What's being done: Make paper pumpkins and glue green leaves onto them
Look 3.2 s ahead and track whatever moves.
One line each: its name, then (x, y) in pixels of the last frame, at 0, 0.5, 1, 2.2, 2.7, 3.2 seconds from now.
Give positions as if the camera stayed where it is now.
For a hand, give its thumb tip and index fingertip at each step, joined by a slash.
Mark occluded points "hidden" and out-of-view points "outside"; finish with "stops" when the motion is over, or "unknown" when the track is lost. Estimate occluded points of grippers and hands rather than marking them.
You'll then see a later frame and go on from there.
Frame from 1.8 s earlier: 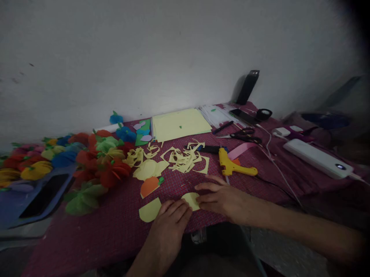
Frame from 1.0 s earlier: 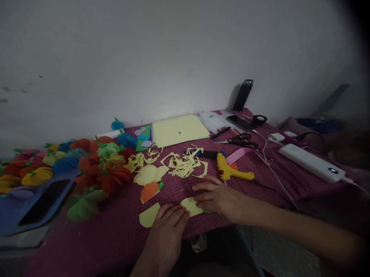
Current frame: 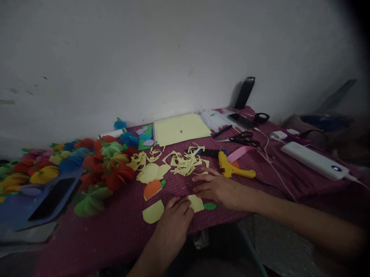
left hand: (186, 215)/(195, 214) (188, 215)/(195, 212) (185, 218)/(193, 214) (185, 223)/(193, 215) (184, 223)/(194, 216) (194, 223)/(197, 210)
right hand: (203, 200)/(197, 202) (200, 202)/(194, 204) (205, 209)/(201, 211) (201, 214)/(197, 217) (206, 210)/(202, 213) (203, 209)/(198, 211)

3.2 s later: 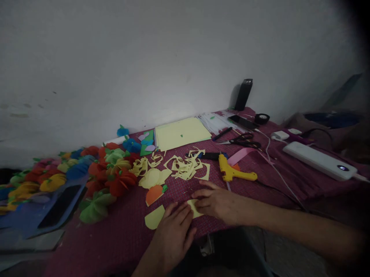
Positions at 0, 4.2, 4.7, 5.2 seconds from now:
yellow hot glue gun: (231, 172) hidden hidden (206, 199)
left hand: (195, 228)/(198, 214) (208, 248)/(208, 223) (210, 247)/(208, 223) (208, 245)/(207, 223)

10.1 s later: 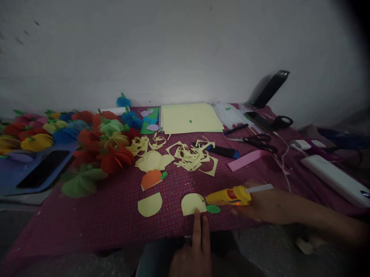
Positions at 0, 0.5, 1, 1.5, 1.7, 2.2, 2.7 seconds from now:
yellow hot glue gun: hidden hidden (218, 190) (217, 190) (213, 190) (209, 198) hidden
left hand: (194, 243)/(204, 220) (192, 240)/(204, 217) (198, 235)/(203, 218) (197, 238)/(203, 219) stops

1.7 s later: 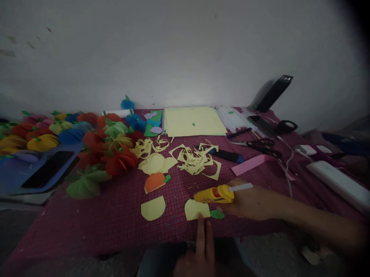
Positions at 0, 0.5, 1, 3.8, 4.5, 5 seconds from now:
yellow hot glue gun: (217, 195) (213, 202) hidden (271, 204) (245, 184) (255, 190)
folded yellow paper pumpkin segment: (153, 209) (153, 209) (153, 209) (153, 209) (155, 207) (161, 208)
left hand: (199, 244)/(206, 224) (201, 245)/(206, 224) (200, 245)/(207, 224) (205, 255)/(208, 224) (152, 210)/(151, 195) (163, 211)/(162, 212)
right hand: (218, 205)/(217, 204) (215, 214)/(214, 213) unknown

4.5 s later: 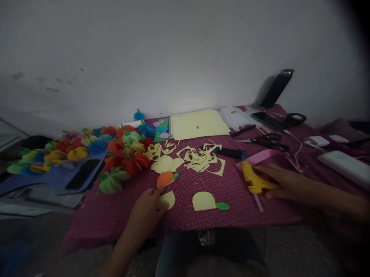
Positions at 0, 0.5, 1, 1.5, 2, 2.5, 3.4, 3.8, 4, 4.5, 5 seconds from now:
folded yellow paper pumpkin segment: (167, 201) (171, 198) (204, 193) (212, 205) (208, 199) (205, 200) stops
left hand: (165, 203)/(163, 191) (173, 201)/(173, 202) (211, 195)/(209, 191) (207, 202)/(204, 206) (201, 195)/(200, 208) (183, 198)/(183, 194) (191, 203)/(188, 201) stops
right hand: (266, 192)/(254, 168) (258, 193)/(249, 179) (209, 210)/(205, 194) (223, 211)/(221, 215) (206, 195)/(210, 201) (206, 194)/(208, 198) (204, 196)/(207, 200) stops

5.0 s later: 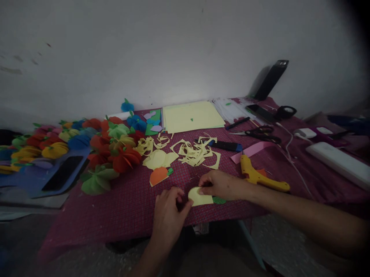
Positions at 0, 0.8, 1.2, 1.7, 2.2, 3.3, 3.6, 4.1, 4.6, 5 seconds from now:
left hand: (188, 201)/(185, 199) (188, 201)/(185, 198) (188, 201)/(185, 197) (180, 192)/(178, 188) (193, 197)/(193, 195) (206, 222)/(203, 202) (208, 223)/(204, 203) (187, 184)/(181, 166) (191, 189)/(182, 165) (189, 188)/(180, 164)
right hand: (200, 192)/(201, 194) (203, 192)/(201, 191) (205, 193)/(200, 187) (207, 194)/(203, 187) (206, 194)/(204, 191) (210, 204)/(200, 201) (206, 201)/(198, 198) (215, 202)/(204, 197) (212, 209)/(203, 203) (212, 208)/(201, 203)

